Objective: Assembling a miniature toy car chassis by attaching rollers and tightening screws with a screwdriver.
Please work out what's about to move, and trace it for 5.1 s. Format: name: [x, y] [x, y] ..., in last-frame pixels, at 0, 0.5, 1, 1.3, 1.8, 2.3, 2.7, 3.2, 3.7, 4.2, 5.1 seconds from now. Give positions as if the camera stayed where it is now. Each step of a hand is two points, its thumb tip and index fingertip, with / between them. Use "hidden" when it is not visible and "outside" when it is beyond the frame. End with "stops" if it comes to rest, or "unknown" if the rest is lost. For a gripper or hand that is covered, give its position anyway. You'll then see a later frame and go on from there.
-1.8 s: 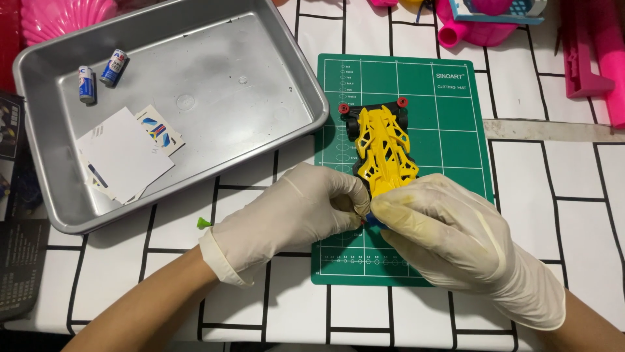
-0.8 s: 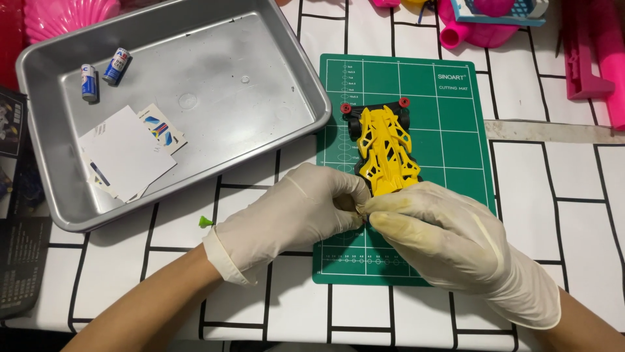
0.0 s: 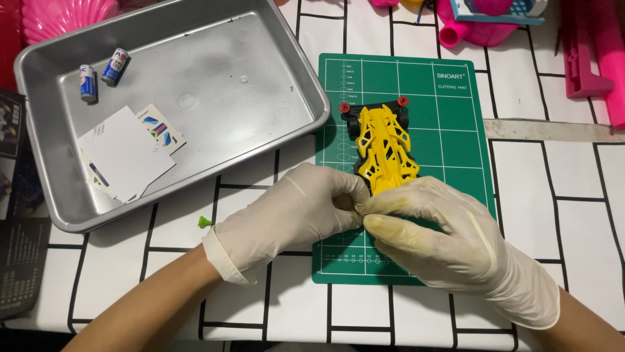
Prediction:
yellow and black toy car: [385, 154] [384, 153] [385, 153] [385, 153] [385, 154] [385, 153] [385, 154] [388, 154] [403, 139] stops
blue-handled screwdriver: hidden [392, 219] [390, 221] [392, 219] [408, 218] [403, 219] [381, 217] [460, 187] [529, 168] [538, 164] [509, 180]
left hand: [358, 219]/[368, 219] [355, 220]/[367, 219] [357, 221]/[368, 220] [358, 221]/[370, 219] [361, 218]/[366, 219] [362, 219]/[367, 220] [360, 220]/[365, 220] [363, 218]/[368, 219] [332, 143]/[336, 144] [285, 86]/[293, 84] [410, 203]/[408, 180]
right hand: [377, 226]/[369, 219] [379, 227]/[371, 220] [383, 229]/[369, 225] [374, 229]/[370, 223] [382, 222]/[375, 217] [379, 227]/[374, 223] [380, 222]/[385, 209] [440, 190]/[488, 150] [497, 183]/[579, 129] [507, 159]/[581, 129] [479, 189]/[547, 142]

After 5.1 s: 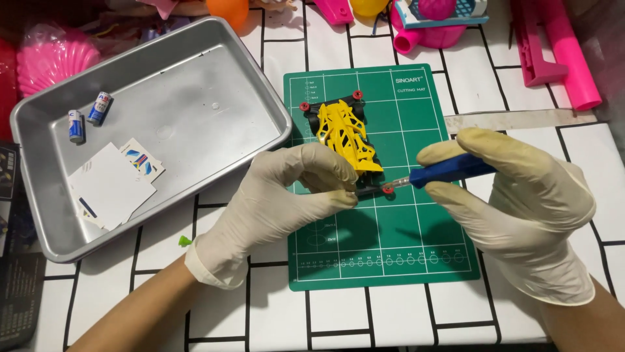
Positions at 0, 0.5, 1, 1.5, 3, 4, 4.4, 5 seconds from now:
blue-handled screwdriver: [442, 172] [434, 184] [421, 189] [416, 191] [420, 183] [428, 162] [424, 164] [421, 166]
tiny metal screw: hidden hidden [350, 198] [345, 197] [330, 189] [377, 174] [374, 177] [374, 179]
left hand: [356, 203]/[353, 182] [349, 204]/[351, 189] [352, 209]/[349, 170] [354, 208]/[348, 172] [347, 197]/[326, 167] [342, 193]/[362, 149] stops
right hand: [420, 183]/[466, 133] [425, 199]/[459, 152] [418, 200]/[444, 172] [414, 207]/[426, 180] [418, 198]/[450, 163] [429, 162]/[428, 135] [424, 162]/[420, 140] [420, 169]/[417, 146]

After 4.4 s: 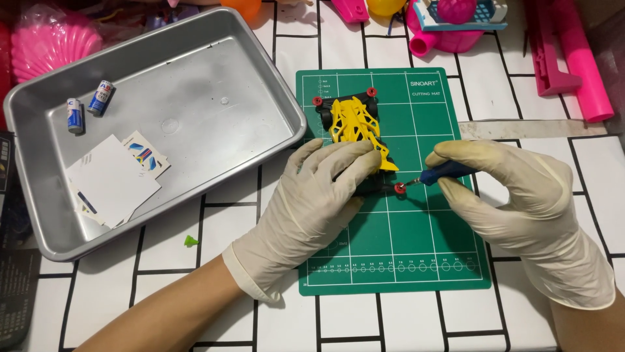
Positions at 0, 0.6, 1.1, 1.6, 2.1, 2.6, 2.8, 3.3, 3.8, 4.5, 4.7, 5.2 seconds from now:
blue-handled screwdriver: [443, 172] [439, 174] [428, 178] [423, 177] [423, 181] [422, 182] [420, 184] [416, 184] [418, 185] [421, 185] stops
right hand: [443, 169]/[442, 148] [438, 176]/[437, 153] [435, 178]/[427, 154] [423, 176]/[420, 157] [419, 181]/[426, 164] [419, 183]/[426, 161] [420, 188]/[420, 156] [421, 175]/[422, 170] [423, 179]/[419, 164] [417, 182]/[418, 164] [408, 194]/[416, 159] [409, 193]/[419, 169]

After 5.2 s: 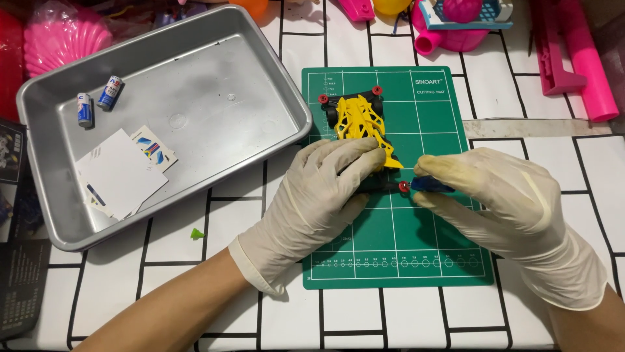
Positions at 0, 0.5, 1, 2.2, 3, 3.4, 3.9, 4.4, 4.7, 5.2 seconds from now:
yellow and black toy car: [363, 131] [364, 134] [369, 150] [354, 61] stops
blue-handled screwdriver: [428, 184] [450, 175] [469, 164] [476, 167] [479, 166] [473, 157] [450, 165] stops
tiny metal screw: [404, 186] [406, 187] [412, 206] [387, 95] stops
tiny metal screw: [218, 43] [218, 43] [218, 43] hidden hidden hidden [384, 166] [388, 167] [389, 167] [392, 171]
left hand: [357, 195]/[381, 152] [362, 198]/[383, 156] [378, 209]/[388, 176] [208, 36]/[215, 35] [217, 39]/[223, 34] [347, 138]/[351, 119] [374, 176]/[370, 146] [381, 180]/[375, 147] [381, 176]/[375, 146] [384, 170]/[377, 156]
right hand: [413, 189]/[424, 165] [426, 184]/[456, 145] [455, 171]/[486, 139] [458, 167]/[479, 150] [460, 168]/[496, 145] [461, 168]/[505, 138] [437, 177]/[473, 148] [440, 174]/[467, 148] [441, 174]/[464, 150] [442, 175]/[472, 148]

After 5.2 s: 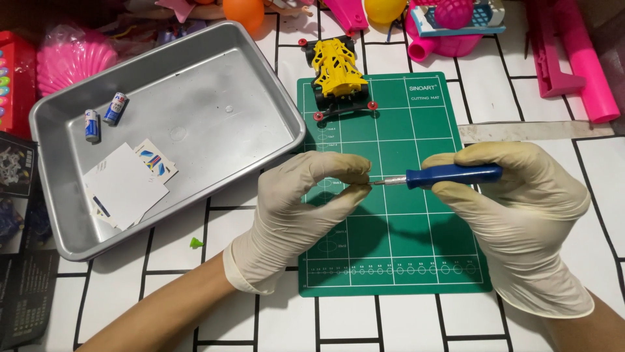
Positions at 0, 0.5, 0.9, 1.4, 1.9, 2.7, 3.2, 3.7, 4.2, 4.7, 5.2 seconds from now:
yellow and black toy car: [337, 73] [337, 73] [341, 70] [368, 154] [374, 212] [367, 211] stops
blue-handled screwdriver: [441, 176] [454, 165] [479, 145] [494, 130] [446, 114] [428, 137] [416, 138] [414, 136] [419, 137] stops
tiny metal screw: [372, 106] [372, 106] [372, 106] [407, 202] [412, 270] stops
tiny metal screw: [372, 183] [376, 172] [398, 151] [415, 143] [397, 142] [395, 155] [389, 157] stops
left hand: [372, 180]/[362, 166] [354, 162]/[347, 133] [358, 118]/[333, 57] [383, 194]/[352, 162] [397, 294]/[377, 208] [381, 262]/[379, 205] stops
right hand: [430, 183]/[459, 156] [449, 172]/[480, 142] [475, 150]/[515, 125] [485, 133]/[527, 98] [441, 118]/[459, 70] [426, 138]/[436, 104] [415, 139]/[414, 107] [409, 139]/[412, 108] [416, 139]/[418, 110] [410, 141]/[413, 113] [403, 151]/[414, 113]

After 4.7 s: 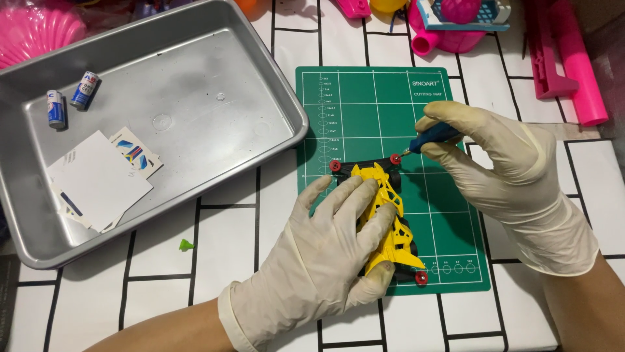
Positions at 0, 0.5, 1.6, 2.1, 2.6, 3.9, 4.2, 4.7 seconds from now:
yellow and black toy car: [385, 217] [385, 218] [384, 218] [383, 218] [384, 217] [385, 216] [385, 222] [389, 229]
blue-handled screwdriver: [430, 138] [432, 135] [436, 136] [427, 146] [426, 153] [426, 153] [432, 150] [453, 147]
tiny metal screw: [397, 157] [398, 158] [397, 158] [395, 158] [394, 158] [397, 157] [398, 160] [409, 165]
left hand: [391, 267]/[387, 209] [390, 267]/[388, 209] [391, 264]/[386, 209] [391, 266]/[387, 207] [391, 265]/[385, 207] [390, 262]/[388, 205] [395, 264]/[392, 210] [374, 216]/[367, 207]
right hand: [421, 140]/[429, 111] [413, 150]/[429, 111] [410, 147]/[437, 123] [420, 151]/[429, 127] [425, 152]/[427, 125] [424, 150]/[432, 135] [416, 157]/[437, 122] [434, 153]/[462, 124]

